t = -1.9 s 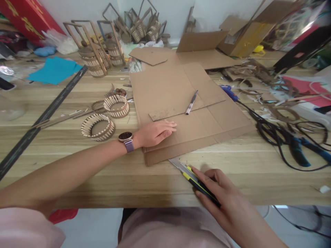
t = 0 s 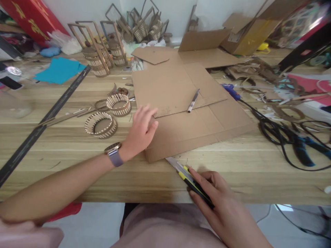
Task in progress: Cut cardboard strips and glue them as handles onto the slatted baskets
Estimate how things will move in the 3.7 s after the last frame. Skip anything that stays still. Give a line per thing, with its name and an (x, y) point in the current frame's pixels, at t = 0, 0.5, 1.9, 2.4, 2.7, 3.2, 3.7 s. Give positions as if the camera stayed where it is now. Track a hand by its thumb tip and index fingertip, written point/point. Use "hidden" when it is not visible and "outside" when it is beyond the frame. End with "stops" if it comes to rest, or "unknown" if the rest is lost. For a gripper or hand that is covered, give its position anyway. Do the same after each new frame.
yellow and black utility knife: (191, 182) (196, 184) (178, 184) (178, 183) (200, 174) (220, 170) (220, 170)
narrow rectangular cardboard piece: (189, 105) (189, 105) (189, 105) (189, 105) (189, 105) (193, 102) (196, 99)
marker pen: (193, 101) (193, 101) (193, 101) (193, 101) (193, 101) (197, 99) (199, 97)
left hand: (156, 122)/(157, 111) (149, 133)/(151, 124) unknown
right hand: (194, 191)/(187, 167) (198, 192)/(190, 168) (183, 186)/(170, 168) (186, 187)/(169, 175) (205, 185)/(189, 168) (246, 115)/(239, 113) (255, 104)/(253, 99)

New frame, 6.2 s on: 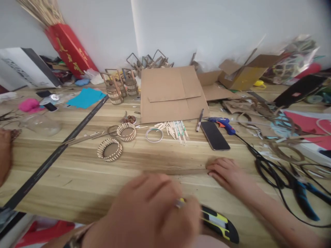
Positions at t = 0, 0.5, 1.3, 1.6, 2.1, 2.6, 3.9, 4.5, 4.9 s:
long thin cardboard strip: (192, 171) (193, 168) (206, 154) (215, 143) (219, 140) (237, 113) (124, 114) (132, 98) (157, 89)
round slatted basket: (110, 149) (108, 147) (125, 157) (152, 162) (165, 160) (163, 161) (160, 156) (159, 156) (162, 152)
round slatted basket: (127, 132) (127, 131) (151, 148) (178, 159) (187, 153) (187, 153) (186, 155) (196, 151) (196, 151)
left hand: (162, 196)/(170, 194) (125, 141)/(124, 137) (140, 160)/(141, 161) (161, 170)/(166, 171) (171, 169)/(170, 153) (155, 170)/(162, 164) (141, 151)/(142, 153) (144, 155)/(147, 155) (153, 159)/(158, 160)
right hand: (210, 172)/(208, 171) (211, 169)/(208, 168) (218, 159)/(220, 165) (228, 155)/(228, 160) (224, 145)/(220, 153) (231, 135)/(224, 137) (187, 166)/(187, 164) (167, 165)/(165, 163) (171, 158)/(168, 157)

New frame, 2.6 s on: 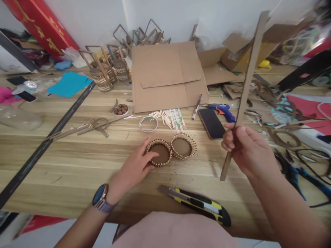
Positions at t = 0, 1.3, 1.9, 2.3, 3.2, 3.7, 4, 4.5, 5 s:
long thin cardboard strip: (244, 100) (109, 104) (117, 84) (147, 71) (180, 74) (175, 66) (167, 65) (155, 82) (174, 59)
round slatted basket: (158, 153) (154, 150) (154, 149) (156, 144) (156, 145) (160, 141) stops
round slatted basket: (184, 145) (183, 147) (193, 143) stops
blue hot glue gun: (222, 110) (222, 110) (222, 110) (222, 110) (222, 110) (222, 110) (222, 110) (227, 109) (269, 116)
left hand: (151, 163)/(157, 157) (132, 146)/(134, 148) (137, 150)/(140, 149) (147, 153)/(152, 153) (154, 155)/(154, 155) (161, 154)/(161, 154) (162, 153)/(161, 154) (162, 153)/(161, 154) (162, 153)/(163, 150)
right hand: (234, 126)/(225, 127) (183, 159)/(183, 156) (162, 157)/(160, 156) (167, 151)/(163, 149) (165, 151)/(160, 152) (183, 142)/(178, 139) (234, 125)/(231, 125) (227, 108)/(229, 104) (252, 135)/(253, 129)

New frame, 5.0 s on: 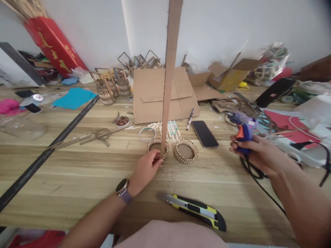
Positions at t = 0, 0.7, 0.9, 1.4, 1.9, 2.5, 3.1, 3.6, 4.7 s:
long thin cardboard strip: (169, 83) (144, 85) (106, 87) (128, 144) stops
round slatted basket: (158, 149) (158, 149) (158, 149) (158, 149) (158, 150) (159, 160) (161, 162) (159, 160) (158, 161)
blue hot glue gun: (243, 126) (199, 163) (197, 166) (198, 167) (200, 171) (192, 163) (193, 167) (194, 168) (194, 172)
left hand: (160, 160)/(161, 158) (158, 156)/(158, 158) (140, 152)/(138, 156) (134, 160)/(133, 157) (160, 162)/(161, 161) (160, 168)/(161, 164) (161, 167)/(161, 168) stops
right hand: (233, 142)/(234, 137) (196, 180)/(187, 172) (196, 184)/(187, 176) (196, 187)/(193, 184) (198, 180)/(195, 183) (185, 168)/(183, 174) (185, 172)/(183, 177) (183, 172)/(186, 178) (182, 175)/(185, 177)

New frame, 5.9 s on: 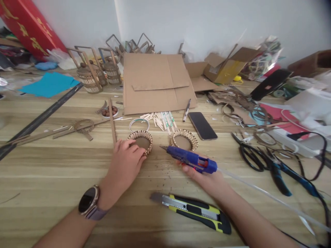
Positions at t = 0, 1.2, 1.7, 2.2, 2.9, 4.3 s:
round slatted basket: (140, 143) (141, 145) (141, 145) (140, 144) (149, 153) (150, 155)
blue hot glue gun: (193, 161) hidden (197, 160) (194, 160) (198, 166) (194, 169)
left hand: (144, 154)/(146, 155) (235, 189)/(238, 206) outside/(255, 227) (144, 154)/(142, 158) (152, 159)/(152, 163) (153, 163)/(157, 162)

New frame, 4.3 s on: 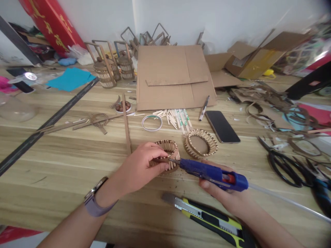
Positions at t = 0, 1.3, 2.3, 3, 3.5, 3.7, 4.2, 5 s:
right hand: (196, 178)/(203, 186) (197, 177)/(208, 188) (197, 179)/(205, 189) (198, 178)/(207, 187) stops

